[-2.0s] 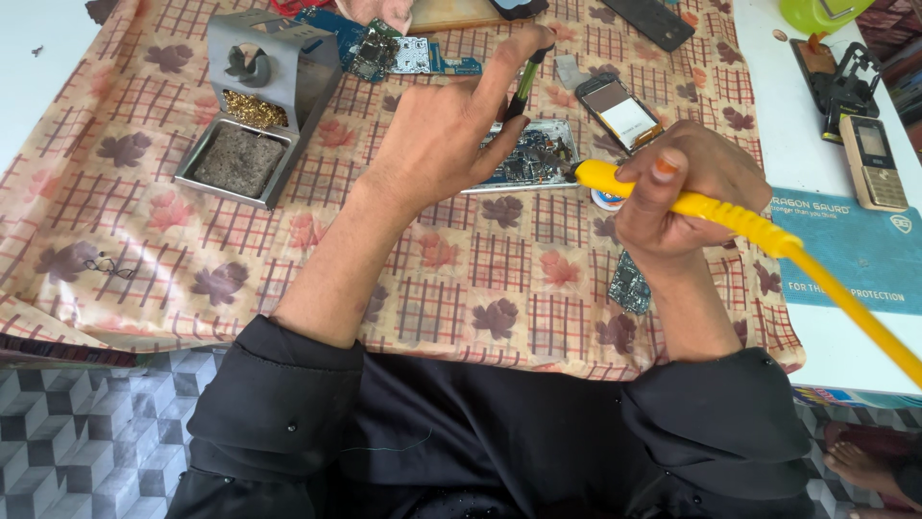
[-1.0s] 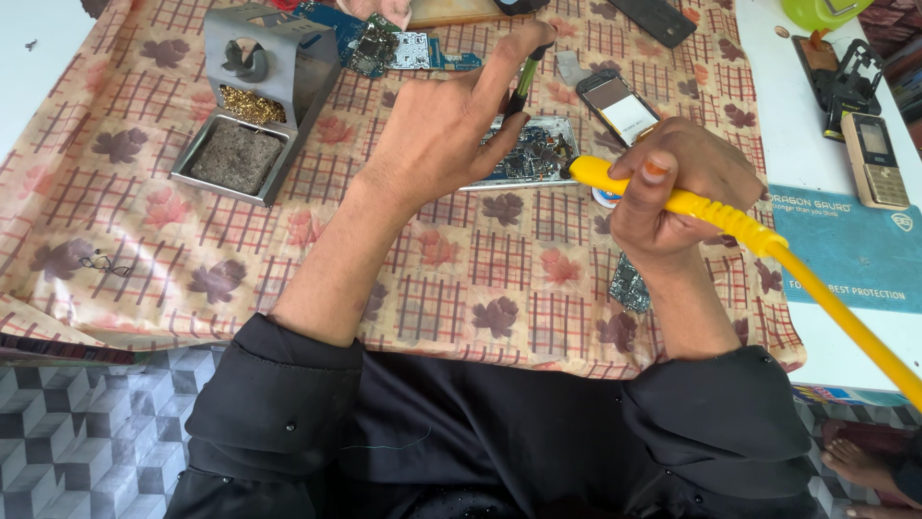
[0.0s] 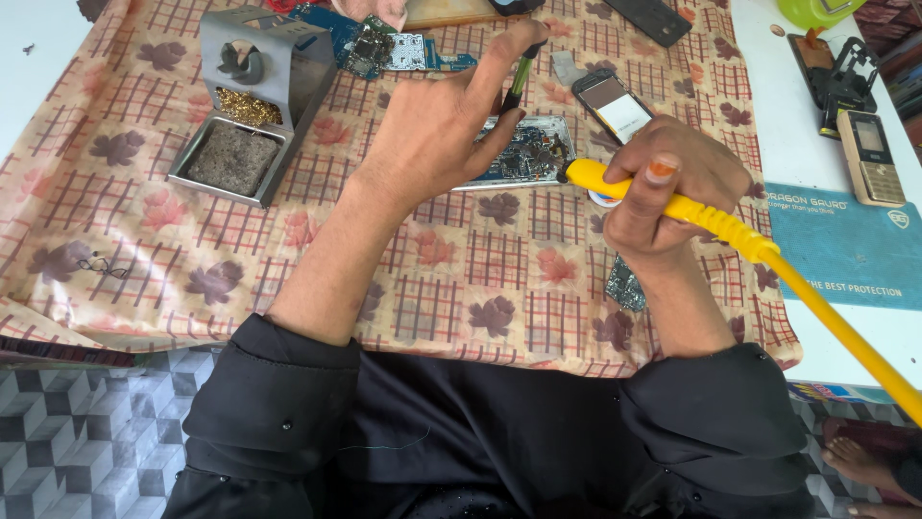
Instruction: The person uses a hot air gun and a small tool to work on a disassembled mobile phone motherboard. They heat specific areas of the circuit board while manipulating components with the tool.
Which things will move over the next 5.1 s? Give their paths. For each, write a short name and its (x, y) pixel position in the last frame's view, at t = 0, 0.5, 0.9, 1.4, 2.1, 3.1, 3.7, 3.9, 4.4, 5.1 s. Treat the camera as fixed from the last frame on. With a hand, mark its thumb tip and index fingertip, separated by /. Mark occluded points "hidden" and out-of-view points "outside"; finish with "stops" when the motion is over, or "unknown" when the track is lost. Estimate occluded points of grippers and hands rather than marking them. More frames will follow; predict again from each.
yellow soldering iron: (673, 205) (666, 208) (666, 210) (659, 215) (674, 223) (686, 225) stops
right hand: (656, 155)/(632, 171) (648, 158)/(627, 170) (645, 159)/(626, 175) (635, 166)/(611, 179) (662, 178)/(617, 188) (676, 181)/(629, 196) stops

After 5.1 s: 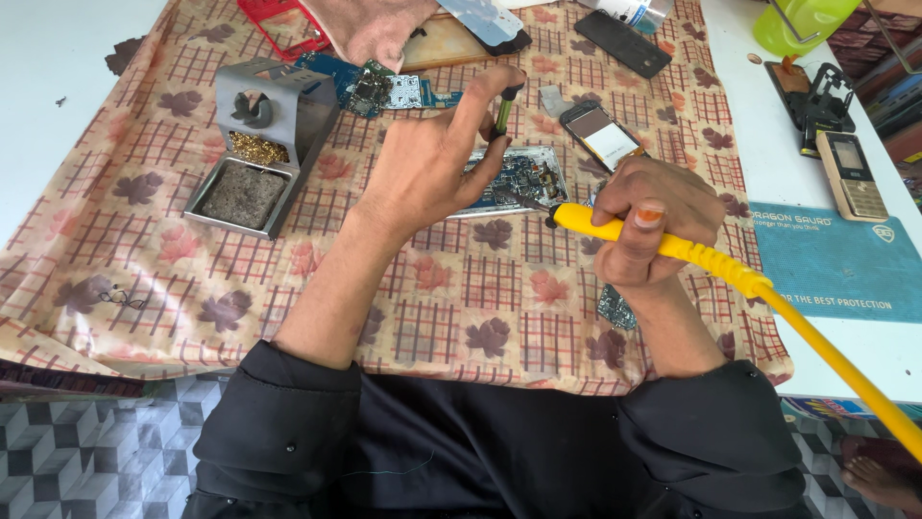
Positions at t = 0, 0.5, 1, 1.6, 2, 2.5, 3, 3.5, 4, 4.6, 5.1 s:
yellow soldering iron: (663, 245) (664, 244) (663, 233) (654, 232) (654, 233) (654, 235) (645, 243) (640, 244) (639, 242) (654, 233) (643, 239)
right hand: (648, 207)/(609, 220) (647, 207)/(609, 219) (650, 198)/(612, 205) (640, 201)/(603, 210) (637, 197)/(602, 210) (634, 194)/(603, 203) (624, 207)/(593, 214) (611, 210)/(588, 214) (609, 200)/(591, 210) (634, 196)/(605, 207) (621, 208)/(589, 212)

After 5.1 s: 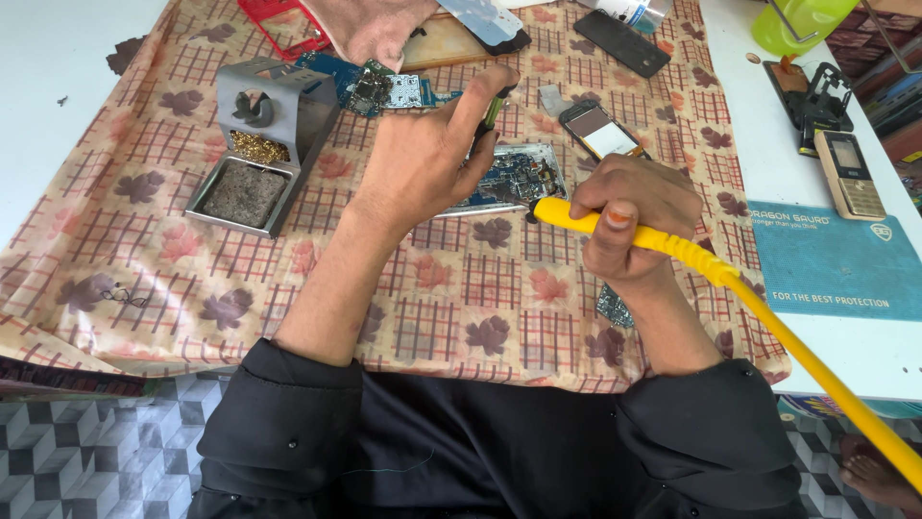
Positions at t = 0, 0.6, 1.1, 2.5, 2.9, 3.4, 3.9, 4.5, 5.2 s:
right hand: (617, 205)/(586, 210) (625, 211)/(591, 216) (626, 213)/(591, 215) (624, 198)/(589, 210) (621, 200)/(587, 211) (618, 205)/(587, 214) (638, 201)/(603, 218) stops

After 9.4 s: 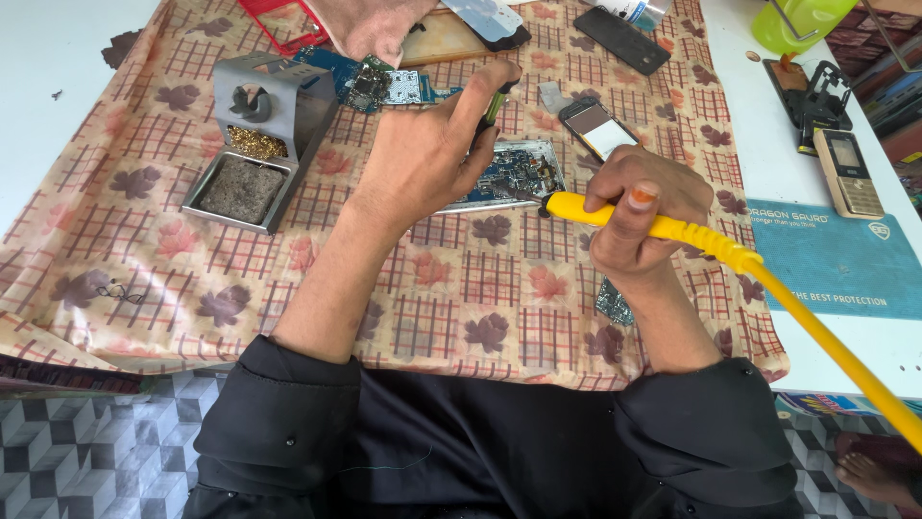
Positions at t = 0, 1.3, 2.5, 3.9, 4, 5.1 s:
right hand: (636, 187)/(599, 204) (637, 181)/(603, 202) (634, 183)/(601, 203) (658, 201)/(614, 207) (657, 202)/(614, 208) (639, 186)/(603, 205)

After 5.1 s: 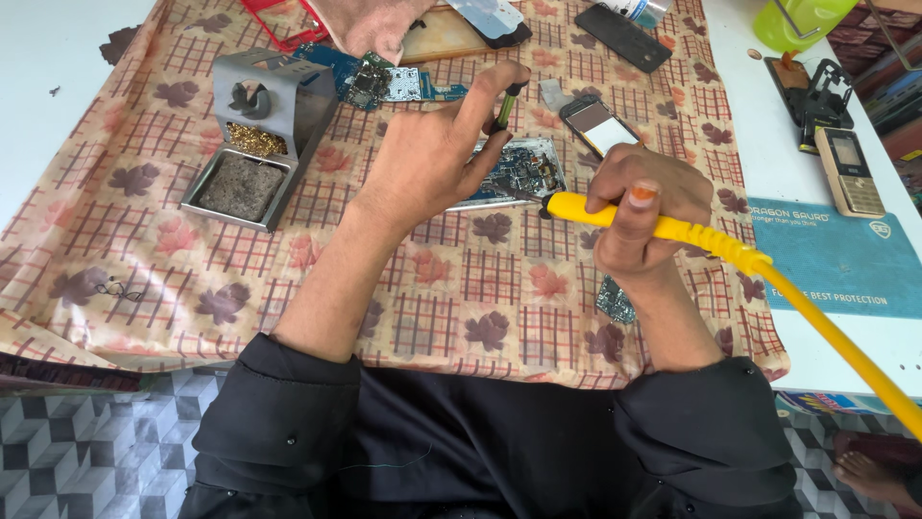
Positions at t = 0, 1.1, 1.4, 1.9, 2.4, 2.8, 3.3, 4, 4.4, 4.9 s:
yellow soldering iron: (658, 226) (688, 220) (685, 221) (678, 217) (677, 214) (674, 218) (672, 226) (664, 228) (659, 222) (653, 217)
right hand: (641, 185)/(604, 205) (668, 178)/(641, 195) (661, 179)/(641, 195) (635, 163)/(625, 191) (629, 160)/(627, 186) (623, 169)/(620, 192) (628, 176)/(621, 196) (621, 184)/(616, 186) (611, 179)/(608, 188) (601, 176)/(605, 188)

